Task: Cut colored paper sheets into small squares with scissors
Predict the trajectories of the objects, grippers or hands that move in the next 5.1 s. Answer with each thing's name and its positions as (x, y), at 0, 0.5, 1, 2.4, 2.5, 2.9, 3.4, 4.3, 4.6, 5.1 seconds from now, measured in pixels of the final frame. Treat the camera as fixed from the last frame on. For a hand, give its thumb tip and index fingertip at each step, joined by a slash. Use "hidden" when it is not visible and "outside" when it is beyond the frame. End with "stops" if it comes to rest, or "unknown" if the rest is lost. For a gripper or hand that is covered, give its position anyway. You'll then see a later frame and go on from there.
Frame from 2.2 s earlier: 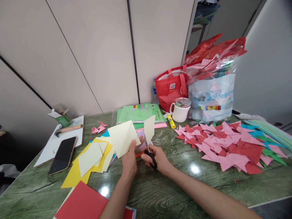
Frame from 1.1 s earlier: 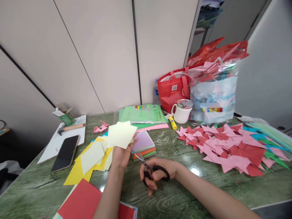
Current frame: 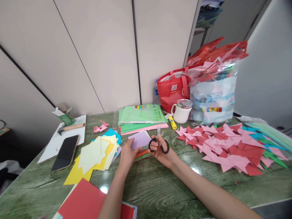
black-handled scissors: (159, 141) (159, 141) (158, 141) (162, 140) (163, 140) (164, 146) (149, 157) (146, 155) stops
lilac paper sheet: (140, 140) (138, 137) (140, 132) (134, 131) (143, 132) (151, 136) (127, 132) (133, 133) (133, 133) (135, 134)
left hand: (141, 148)/(135, 139) (136, 142)/(137, 143) (129, 137)/(131, 137) (127, 136)/(119, 132) (128, 137)/(110, 132) (147, 150)/(142, 132) (129, 135)/(126, 131) (136, 139)/(136, 139) stops
right hand: (158, 135)/(154, 138) (159, 135)/(155, 137) (155, 138)/(152, 137) (154, 140)/(156, 137) (156, 139)/(157, 136) (154, 145)/(157, 138) (141, 168)/(140, 155) (141, 165)/(141, 156) (140, 162)/(139, 156) (141, 162)/(141, 157)

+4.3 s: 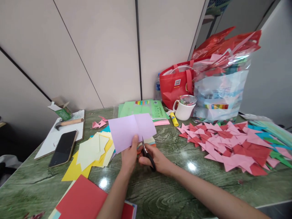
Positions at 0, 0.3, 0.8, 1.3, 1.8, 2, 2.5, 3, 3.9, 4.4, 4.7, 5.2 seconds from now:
lilac paper sheet: (133, 130) (132, 131) (135, 131) (135, 132) (136, 133) (136, 133) (135, 132) (135, 133) (135, 133) (135, 132) (138, 134) (138, 134)
left hand: (136, 137)/(135, 136) (136, 136)/(135, 135) (137, 137)/(134, 135) (137, 137)/(135, 136) (137, 138)/(134, 137) (138, 138)/(135, 136) (138, 138)/(134, 136) (137, 138)/(135, 136) (137, 138)/(136, 137) (138, 138)/(135, 137) (142, 140)/(137, 137) (141, 140)/(137, 137)

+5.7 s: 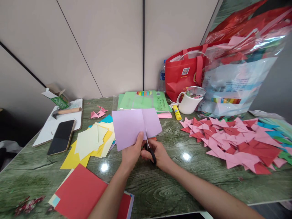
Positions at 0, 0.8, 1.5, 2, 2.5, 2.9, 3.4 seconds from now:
right hand: (139, 153)/(142, 149) (139, 152)/(143, 150) (140, 150)/(142, 147) (142, 149)/(143, 145) stops

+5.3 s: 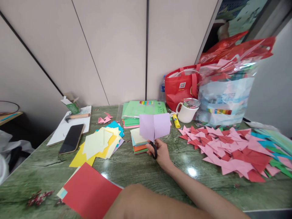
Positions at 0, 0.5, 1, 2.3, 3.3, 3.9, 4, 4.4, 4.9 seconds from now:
black-handled scissors: (154, 147) (153, 147) (145, 158) (167, 136) (161, 140) (158, 142) (151, 147) (146, 151) (150, 149)
lilac paper sheet: (154, 126) (153, 127) (145, 133) (142, 122) (131, 124) (138, 124) (131, 124) (132, 126) (140, 128)
right hand: (145, 145)/(150, 145) (145, 145)/(148, 145) (137, 164)/(139, 155) (160, 132)/(163, 132) (153, 136)/(156, 135) (150, 140)/(152, 135) (143, 151)/(144, 143) (140, 160)/(140, 153) (142, 155)/(143, 147)

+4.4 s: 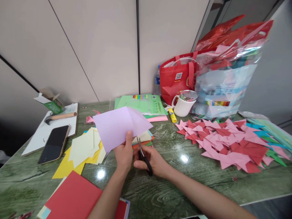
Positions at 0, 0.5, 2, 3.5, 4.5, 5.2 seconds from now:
black-handled scissors: (143, 156) (147, 153) stops
lilac paper sheet: (124, 127) (134, 128) (132, 129) (134, 129) (134, 130) (135, 131)
left hand: (130, 132)/(130, 133) (136, 134)/(136, 135) (137, 135)/(134, 134) (138, 136)/(134, 135) (135, 135)/(129, 132) (137, 135)/(136, 134)
right hand: (135, 169)/(136, 158) (138, 163)/(138, 151) (138, 160)/(139, 150) stops

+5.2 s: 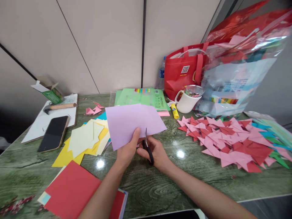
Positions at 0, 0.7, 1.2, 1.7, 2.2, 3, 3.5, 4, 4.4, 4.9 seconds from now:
lilac paper sheet: (136, 124) (136, 124) (136, 124) (139, 126) (139, 126) (139, 126) (139, 126) (143, 127) stops
left hand: (138, 129)/(136, 128) (137, 129)/(133, 127) (137, 129)/(134, 128) (140, 130)/(133, 127) (140, 130)/(134, 126) (141, 131)/(138, 129) (141, 131)/(138, 130) (141, 132)/(134, 127) stops

